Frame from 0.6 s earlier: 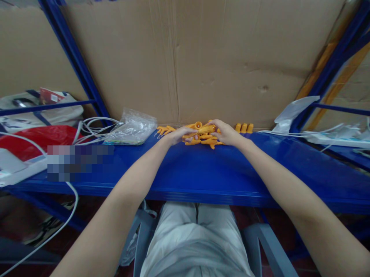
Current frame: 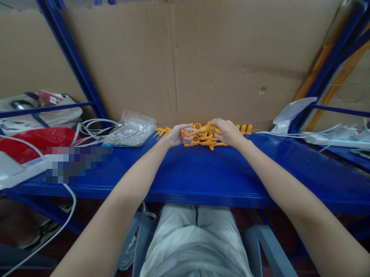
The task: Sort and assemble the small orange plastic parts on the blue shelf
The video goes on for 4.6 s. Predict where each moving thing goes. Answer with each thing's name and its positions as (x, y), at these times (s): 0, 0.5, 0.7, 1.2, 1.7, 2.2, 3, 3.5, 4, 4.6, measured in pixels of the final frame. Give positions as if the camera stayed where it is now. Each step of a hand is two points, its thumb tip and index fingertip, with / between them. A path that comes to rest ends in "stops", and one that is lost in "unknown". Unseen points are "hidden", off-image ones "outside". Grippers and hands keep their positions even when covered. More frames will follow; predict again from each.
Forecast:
orange plastic cap: (211, 128) (212, 130) (227, 126) (245, 134) (236, 134) (239, 134) (234, 133) (231, 128) stops
orange Y-shaped hook with screw: (190, 132) (187, 137) (183, 134) (180, 129) (179, 130) (179, 129) (177, 128) (174, 124) (169, 124) (165, 126)
left hand: (195, 123)/(196, 136) (197, 129)/(197, 140) (192, 125)/(192, 134) (184, 123)/(187, 125) (185, 124)/(186, 124) (183, 125)/(185, 125) (182, 123)/(183, 124) (179, 122)/(178, 121) (173, 127)/(173, 123) (167, 130)/(169, 128)
right hand: (214, 132)/(207, 126) (213, 134)/(207, 132) (227, 129)/(224, 125) (243, 138)/(247, 135) (237, 138)/(240, 136) (238, 139)/(242, 137) (230, 140)/(229, 137) (224, 143)/(225, 138) (227, 135)/(226, 133) (229, 135)/(227, 134)

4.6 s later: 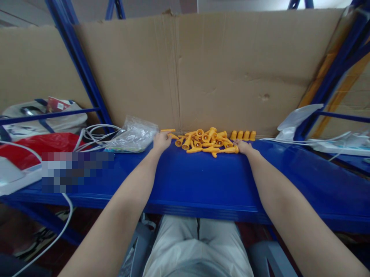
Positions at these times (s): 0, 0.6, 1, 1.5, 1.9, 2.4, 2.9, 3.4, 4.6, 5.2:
orange plastic cap: hidden (223, 134) (223, 134) (222, 136) (222, 137) (223, 137) (225, 126) (234, 115) (212, 136) (208, 134)
orange Y-shaped hook with screw: hidden hidden hidden hidden hidden hidden (220, 135) (217, 125) (202, 137) (197, 138)
left hand: (169, 136)/(172, 134) (173, 143)/(172, 136) (172, 143)/(171, 136) (164, 142)/(168, 136) (165, 145)/(170, 142) (165, 142)/(167, 141) (167, 142)/(169, 140) (186, 130)/(190, 120) (200, 140)/(199, 140) (204, 138)/(199, 142)
right hand: (232, 142)/(230, 141) (234, 141)/(231, 143) (228, 137)/(224, 137) (216, 142)/(214, 135) (221, 141)/(218, 136) (222, 142)/(218, 137) (223, 131)/(222, 126) (225, 118)/(228, 109) (206, 140)/(204, 136) (208, 134)/(203, 134)

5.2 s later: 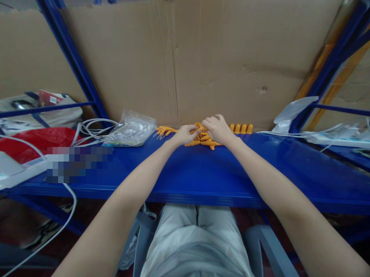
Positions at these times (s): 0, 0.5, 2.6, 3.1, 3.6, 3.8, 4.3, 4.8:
orange plastic cap: (206, 128) (210, 124) (227, 128) stops
orange Y-shaped hook with screw: (195, 132) (191, 131) (170, 122) (164, 124) (165, 127) stops
left hand: (202, 131)/(197, 135) (196, 129)/(190, 134) (170, 127)/(172, 123) (167, 131)/(168, 126) (167, 138)/(170, 132) stops
right hand: (206, 127)/(201, 128) (212, 126)/(209, 123) (226, 136)/(221, 132) unknown

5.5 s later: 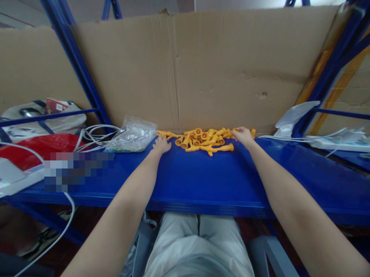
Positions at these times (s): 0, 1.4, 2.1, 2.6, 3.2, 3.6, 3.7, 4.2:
orange plastic cap: (234, 132) (238, 126) (229, 127) (240, 114) (204, 136) (203, 132) stops
orange Y-shaped hook with screw: (225, 135) (227, 133) (221, 134) (229, 130) (189, 132) (188, 133) (188, 133) (194, 136)
left hand: (170, 142)/(166, 136) (174, 135)/(177, 133) (174, 135)/(177, 133) (186, 132)/(190, 125) (192, 135)/(198, 134) (194, 137)/(196, 136) (195, 136)/(196, 136) (202, 134)/(197, 139)
right hand: (230, 132)/(232, 132) (230, 126)/(229, 122) (225, 126)/(221, 123) (233, 109)/(233, 110) (199, 139)/(197, 136) (204, 133)/(201, 132) (205, 132)/(201, 132) (209, 131)/(201, 130)

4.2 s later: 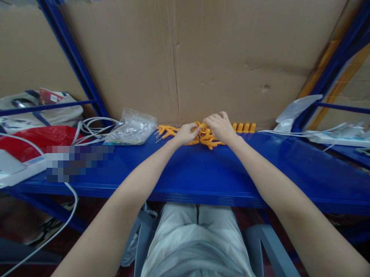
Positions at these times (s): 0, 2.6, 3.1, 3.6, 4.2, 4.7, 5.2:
orange Y-shaped hook with screw: (194, 129) (171, 120) (166, 122) (165, 126) (163, 126) hidden hidden
left hand: (202, 128)/(197, 133) (171, 124)/(175, 122) (167, 129)/(169, 125) (168, 136)/(168, 130) (166, 135)/(167, 131) (171, 131)/(174, 127) (173, 129)/(177, 126)
right hand: (210, 124)/(201, 124) (224, 136)/(224, 134) (225, 140)/(225, 136) (230, 135)/(228, 138) (222, 134)/(224, 133) (222, 130)/(223, 130) (219, 122)/(221, 118)

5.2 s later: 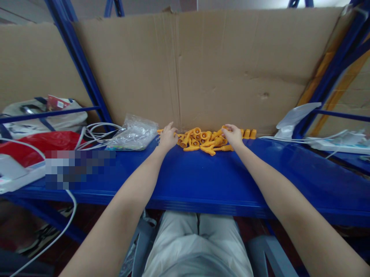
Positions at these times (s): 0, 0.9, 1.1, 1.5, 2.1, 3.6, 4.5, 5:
orange plastic cap: (225, 129) (206, 128) (205, 132) (206, 134) (205, 133) (204, 136) (205, 135) (246, 133)
orange Y-shaped hook with screw: (216, 135) (188, 125) (188, 129) (190, 131) (195, 135) (194, 139) (196, 138) (180, 136)
left hand: (174, 135)/(178, 131) (195, 132)/(199, 127) (193, 134)/(198, 132) (194, 137)/(198, 136) (201, 135)/(201, 137) (200, 138)/(198, 143) (199, 138)/(197, 139) (180, 137)/(181, 138)
right hand: (220, 128)/(222, 124) (206, 127)/(211, 125) (204, 132)/(204, 130) (202, 136)/(201, 135) (208, 131)/(201, 131) (206, 133)/(201, 135) (209, 132)/(203, 133) (242, 135)/(244, 133)

